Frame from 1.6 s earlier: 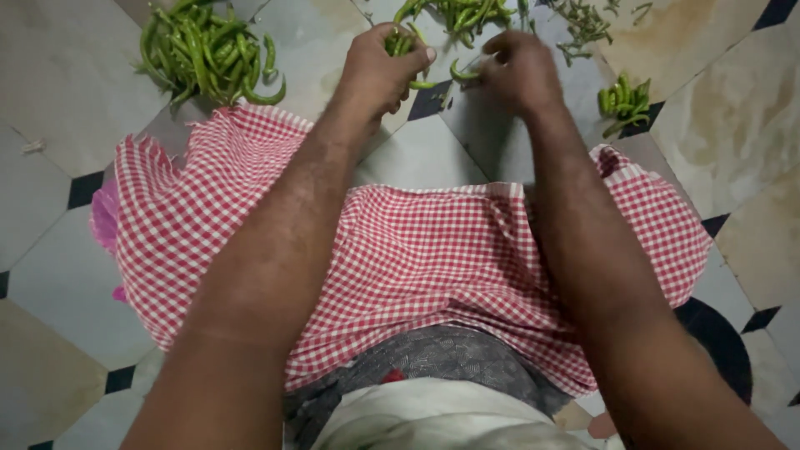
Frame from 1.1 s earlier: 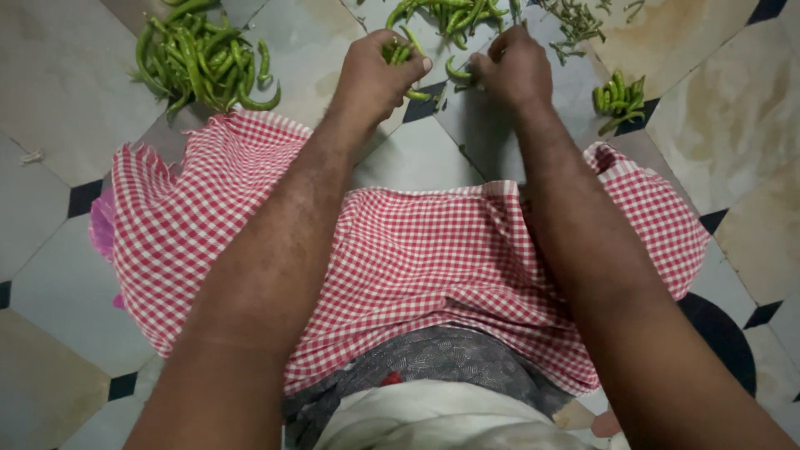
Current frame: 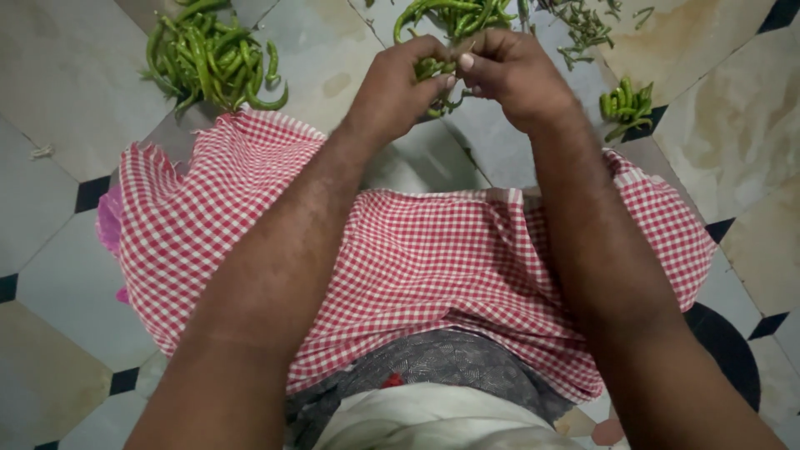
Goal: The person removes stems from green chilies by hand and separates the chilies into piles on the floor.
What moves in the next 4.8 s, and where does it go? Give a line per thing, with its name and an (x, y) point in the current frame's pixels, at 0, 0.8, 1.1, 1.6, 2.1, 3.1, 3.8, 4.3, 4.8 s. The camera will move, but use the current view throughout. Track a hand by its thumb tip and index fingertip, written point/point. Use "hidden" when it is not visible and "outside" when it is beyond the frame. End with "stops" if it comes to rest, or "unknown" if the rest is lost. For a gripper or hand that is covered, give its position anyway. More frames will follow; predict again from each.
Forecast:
bunch of green chilies: (431, 70) (394, 42) (387, 41) (412, 56) (419, 63) (403, 59) (397, 72) (394, 71) (393, 66)
slender green chili: hidden hidden hidden hidden hidden hidden (456, 58) (449, 79) (449, 79)
left hand: (452, 81)/(446, 61) (392, 9)/(386, 19) (404, 21)/(385, 30) (427, 64)/(423, 36) (437, 78)/(427, 59) (406, 23)/(405, 40) (411, 47)/(404, 54) (413, 50)/(402, 48) (415, 49)/(406, 47)
right hand: (463, 60)/(456, 60) (508, 39)/(515, 23) (435, 81)/(450, 78) (449, 72)/(457, 62) (446, 61)/(448, 58) (479, 44)/(467, 20) (472, 41)/(481, 42) (479, 68)/(468, 38) (460, 75)/(441, 60)

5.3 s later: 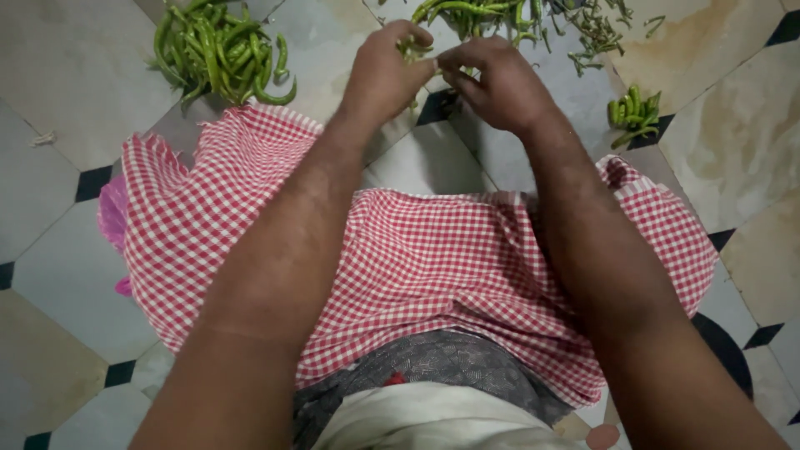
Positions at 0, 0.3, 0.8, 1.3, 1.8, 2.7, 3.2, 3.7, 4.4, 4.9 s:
bunch of green chilies: (410, 53) (415, 55) (420, 56) (417, 58) (408, 71) (428, 66) (397, 56) (398, 61) (430, 61) (437, 71)
left hand: (430, 61)/(423, 41) (440, 64)/(435, 53) (447, 64)/(438, 52) (448, 55)/(444, 49) (428, 38)/(420, 34) (444, 73)/(439, 56) (409, 16)/(409, 22) (417, 43)/(409, 36) (450, 72)/(440, 44) (454, 84)/(450, 67)
right hand: (449, 78)/(443, 64) (444, 63)/(454, 50) (460, 53)/(459, 54) (511, 21)/(509, 26) (467, 67)/(486, 62) (467, 52)/(463, 52) (522, 30)/(529, 12) (486, 40)/(486, 25) (467, 52)/(475, 61) (471, 48)/(477, 79)

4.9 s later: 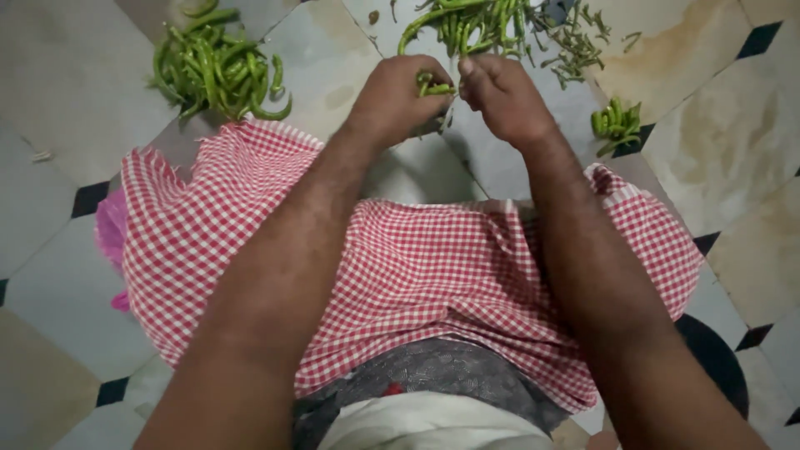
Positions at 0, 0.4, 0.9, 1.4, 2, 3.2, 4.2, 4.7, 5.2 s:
bunch of green chilies: (431, 85) (388, 50) (363, 41) (385, 66) (398, 98) (413, 72) (429, 71) (438, 73) (218, 7)
left hand: (448, 98)/(444, 82) (402, 24)/(395, 26) outside/(360, 1) (393, 69)/(387, 44) (419, 106)/(411, 88) (427, 68)/(413, 63) (438, 82)/(437, 51) (450, 81)/(450, 64) outside
right hand: (464, 64)/(470, 93) (550, 30)/(562, 16) (430, 35)/(419, 16) (426, 55)/(437, 51) (419, 85)/(423, 81) (473, 14)/(470, 2) (453, 73)/(457, 62) (512, 39)/(508, 44) (550, 36)/(555, 31)

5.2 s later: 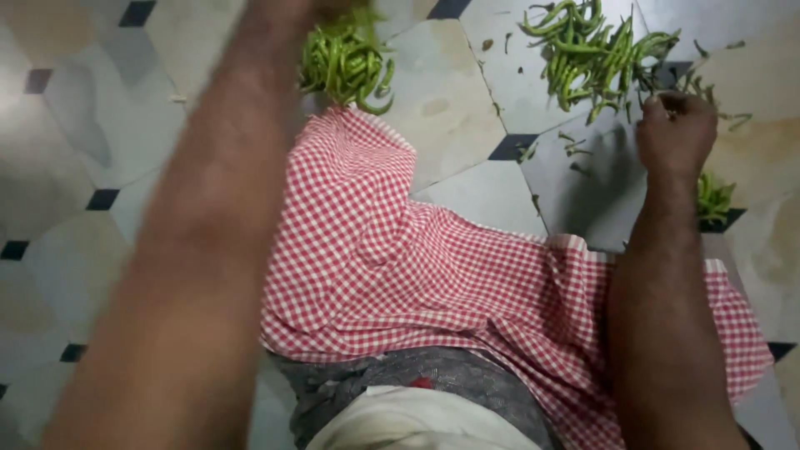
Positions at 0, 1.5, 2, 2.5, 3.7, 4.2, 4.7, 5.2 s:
left hand: (372, 1)/outside (550, 163)/(534, 131) (532, 121)/(538, 83) (538, 125)/(537, 119) (534, 167)/(527, 174) (532, 146)/(514, 149) (538, 92)/(527, 100) (482, 13)/(474, 29)
right hand: (655, 103)/(662, 99) (597, 54)/(609, 39) (557, 100)/(561, 98) (553, 120)/(550, 126) (551, 168)/(539, 176) (539, 140)/(548, 142) (602, 108)/(606, 100) (500, 154)/(498, 152)

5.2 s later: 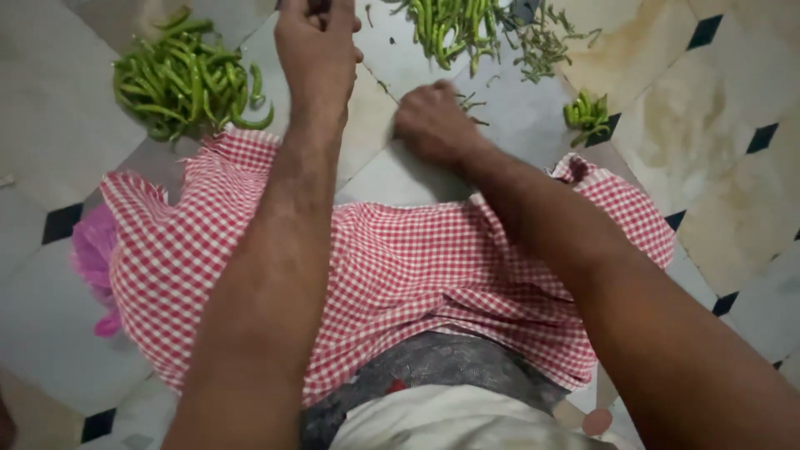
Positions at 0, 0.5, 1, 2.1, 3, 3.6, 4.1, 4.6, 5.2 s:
small handful of green chilies: hidden hidden outside hidden (359, 40) (408, 73) (403, 81) (391, 80) (367, 70)
loose cluster of green chilies: (444, 27) (444, 27) outside (398, 47) (451, 29) stops
left hand: outside/(343, 8) outside outside outside (383, 55)/(371, 33) (417, 86)/(407, 70) (420, 78)/(404, 79) (404, 67)/(398, 86) (372, 31)/(377, 43)
right hand: (411, 132)/(409, 130) (355, 36)/(352, 4) (454, 47)/(459, 35) (412, 73)/(412, 64) (408, 69)/(409, 59) (427, 82)/(421, 53) (426, 77)/(427, 76) (459, 56)/(458, 56) (519, 36)/(526, 25)

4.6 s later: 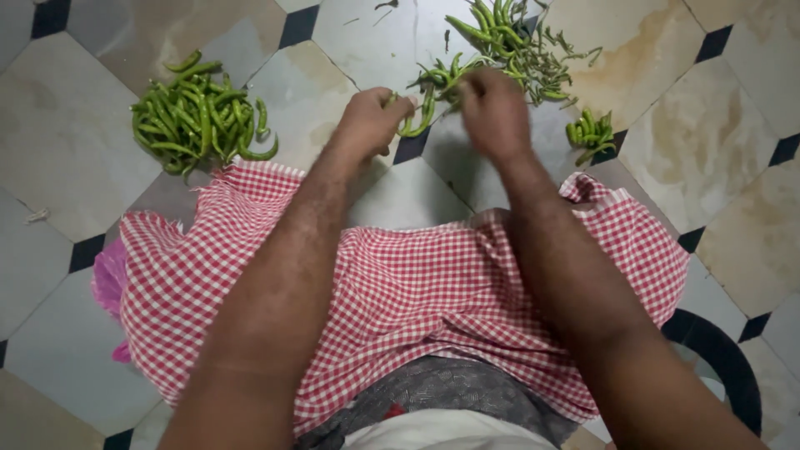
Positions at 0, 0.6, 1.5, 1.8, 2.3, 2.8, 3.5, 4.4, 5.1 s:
small handful of green chilies: (400, 112) (377, 106) (400, 103) (402, 111) (407, 109) (397, 105) (366, 92) (373, 92) (388, 90)
short dark green chili: hidden hidden hidden hidden hidden hidden (415, 102) (400, 77) (412, 72)
left hand: (412, 100)/(407, 117) (380, 71)/(385, 81) (414, 125)/(400, 105) (409, 122)/(400, 107) (427, 125)/(409, 109) (420, 120)/(398, 109) (387, 79)/(374, 84) (402, 90)/(398, 90) (409, 89)/(401, 79)
right hand: (463, 84)/(462, 84) (520, 60)/(526, 49) (423, 109)/(431, 110) (414, 105)/(421, 110) (427, 101)/(426, 108) (417, 102)/(422, 101) (500, 79)/(496, 58) (407, 103)/(411, 104) (411, 96)/(409, 107)

